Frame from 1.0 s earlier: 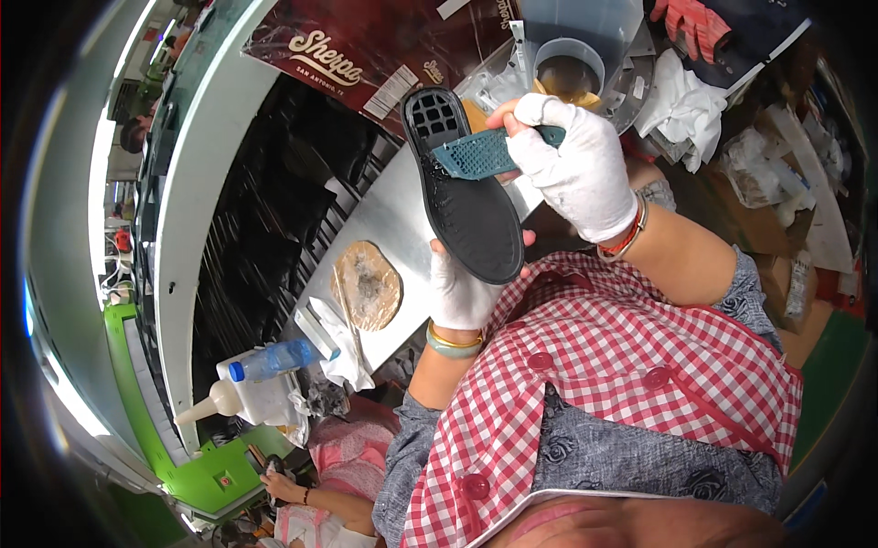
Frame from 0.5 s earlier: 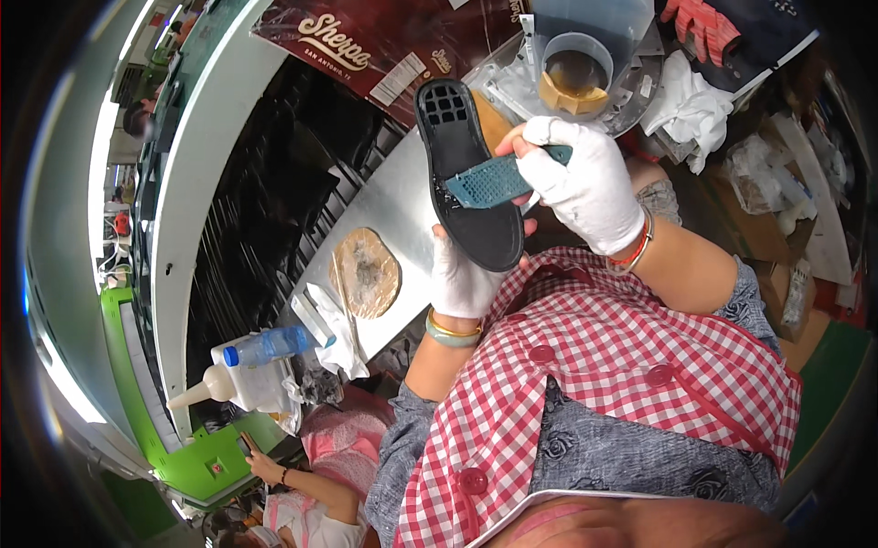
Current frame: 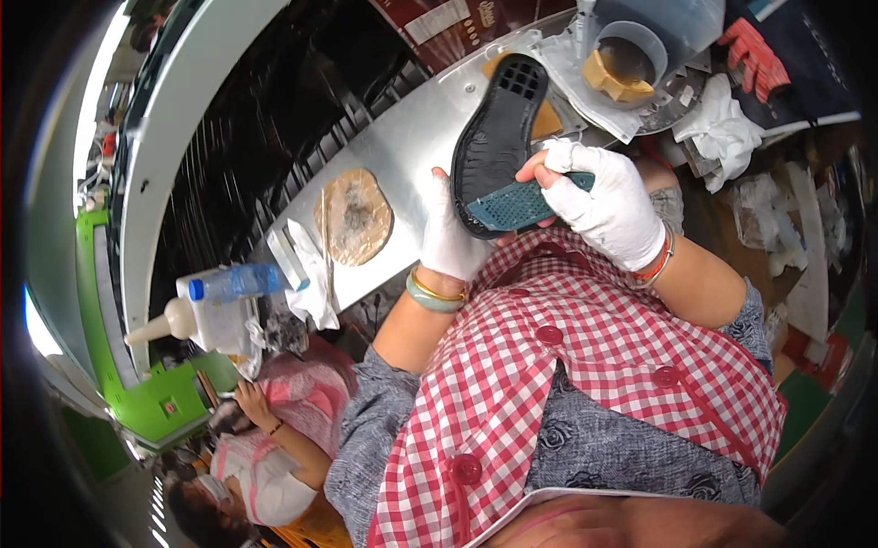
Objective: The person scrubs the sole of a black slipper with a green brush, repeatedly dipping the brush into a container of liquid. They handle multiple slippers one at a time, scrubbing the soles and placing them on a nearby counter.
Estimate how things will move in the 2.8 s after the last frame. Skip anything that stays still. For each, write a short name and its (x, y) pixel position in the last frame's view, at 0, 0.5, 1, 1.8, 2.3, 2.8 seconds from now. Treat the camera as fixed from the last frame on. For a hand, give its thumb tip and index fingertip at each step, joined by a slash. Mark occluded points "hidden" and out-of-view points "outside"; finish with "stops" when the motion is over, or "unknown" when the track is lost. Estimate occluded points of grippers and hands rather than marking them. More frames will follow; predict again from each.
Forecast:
black slipper sole: (497, 144) (466, 207) (452, 200) (484, 159) (468, 138) hidden
green brush: (527, 201) (452, 214) (456, 200) (509, 156) (581, 105) (654, 86)
left hand: (427, 168)/(496, 161) (419, 176)/(469, 188) (414, 170)/(441, 196) (418, 161)/(470, 164) (410, 165)/(474, 157) unknown
right hand: (536, 173)/(524, 183) (440, 191)/(444, 201) (445, 181)/(450, 193) (525, 166)/(508, 149) (618, 89)/(596, 81) (695, 104)/(676, 86)

